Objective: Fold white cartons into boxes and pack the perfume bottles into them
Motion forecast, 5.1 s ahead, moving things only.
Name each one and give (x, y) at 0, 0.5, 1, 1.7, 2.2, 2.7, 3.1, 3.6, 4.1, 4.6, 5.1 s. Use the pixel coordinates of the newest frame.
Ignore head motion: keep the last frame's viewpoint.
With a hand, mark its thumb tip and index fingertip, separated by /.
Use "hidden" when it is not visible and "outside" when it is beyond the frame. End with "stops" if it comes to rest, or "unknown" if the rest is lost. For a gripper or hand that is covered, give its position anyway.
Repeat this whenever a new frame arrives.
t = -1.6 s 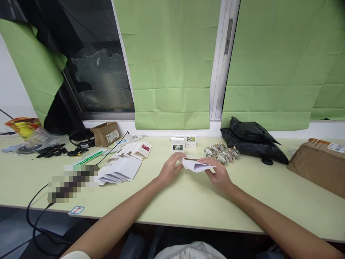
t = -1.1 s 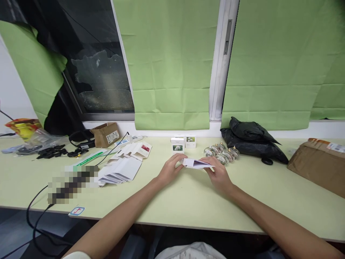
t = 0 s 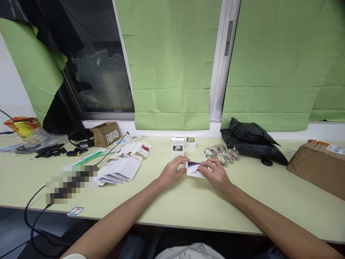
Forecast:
white carton with green flower picture: (195, 170) (194, 169) (193, 169) (191, 162) (193, 165) stops
left hand: (185, 168)/(190, 161) (184, 168)/(188, 162) (184, 167)/(187, 161) (183, 164)/(186, 157) (189, 168)/(185, 152) (189, 169)/(186, 155) (188, 169)/(188, 160) (186, 169)/(185, 166) (186, 169)/(186, 165) (190, 167)/(185, 159) (189, 168)/(184, 158)
right hand: (204, 170)/(196, 169) (201, 170)/(195, 168) (198, 173)/(193, 169) (199, 173)/(199, 161) (203, 166)/(200, 158) (201, 168)/(199, 165) (201, 170)/(196, 168) (205, 170)/(198, 170) (203, 170)/(197, 169) (201, 168)/(201, 161) (201, 168)/(203, 155)

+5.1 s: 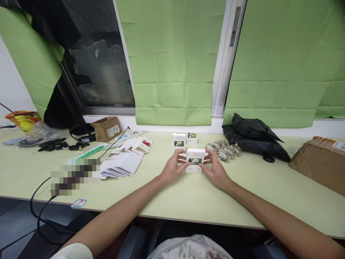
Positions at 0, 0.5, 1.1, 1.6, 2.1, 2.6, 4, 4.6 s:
white carton with green flower picture: (195, 160) (194, 159) (199, 152) stops
left hand: (190, 163)/(185, 153) (190, 165)/(185, 151) (186, 163)/(185, 159) (186, 164)/(185, 163) (179, 160)/(178, 159) (156, 152)/(154, 149) (153, 152)/(149, 148) (156, 153)/(154, 151)
right hand: (202, 164)/(204, 151) (199, 166)/(201, 162) (204, 159)/(206, 157) (203, 159)/(205, 156) (204, 161)/(204, 157) (203, 163)/(205, 167) stops

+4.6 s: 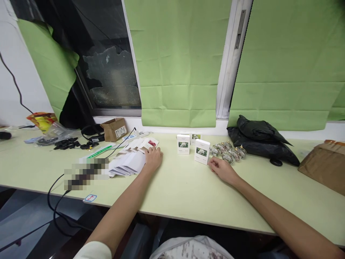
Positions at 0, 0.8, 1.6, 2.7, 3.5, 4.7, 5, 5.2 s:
white carton with green flower picture: (202, 152) (201, 152) (200, 151) (198, 146) (194, 144) stops
left hand: (161, 153)/(159, 151) (170, 154)/(169, 154) (174, 156)/(173, 157) (182, 151)/(180, 145) (174, 150)/(174, 146) (173, 157)/(166, 158) stops
right hand: (209, 163)/(211, 167) (209, 161)/(211, 157) (205, 166)/(201, 161) (199, 155)/(197, 158) (196, 152)/(195, 154) (215, 154)/(213, 151) (220, 153)/(217, 151) (225, 149)/(224, 145)

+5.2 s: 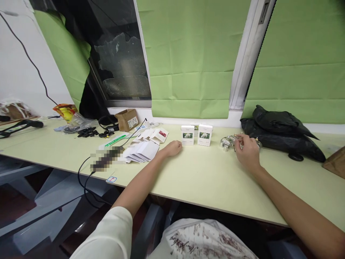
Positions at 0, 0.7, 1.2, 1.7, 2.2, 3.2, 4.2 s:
round glass perfume bottle: hidden hidden hidden hidden hidden (227, 141) (204, 156)
left hand: (180, 147)/(177, 149) (180, 149)/(180, 148) (182, 150)/(183, 150) (184, 150)/(184, 150) (188, 149)/(185, 151) (190, 149)/(185, 150) (210, 161)/(202, 159)
right hand: (237, 141)/(236, 137) (231, 145)/(229, 141) (225, 145)/(225, 138) (230, 145)/(224, 139) (232, 144)/(225, 141) (231, 138)/(229, 136) (209, 156)/(208, 151)

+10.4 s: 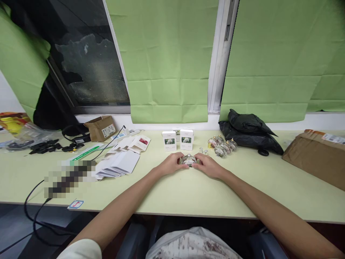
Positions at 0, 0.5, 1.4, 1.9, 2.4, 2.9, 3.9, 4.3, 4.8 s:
small clear bottle cap: (204, 152) (204, 152) (204, 152) (204, 152) (204, 152) (204, 151) (195, 153) (191, 156) (191, 157)
right hand: (193, 164)/(195, 164) (193, 164)/(194, 163) (204, 156)/(204, 146) (204, 154)/(204, 145) (204, 154)/(202, 146) (204, 154)/(203, 146) (196, 154)/(193, 152) (194, 157)/(190, 157) (193, 158)/(189, 158)

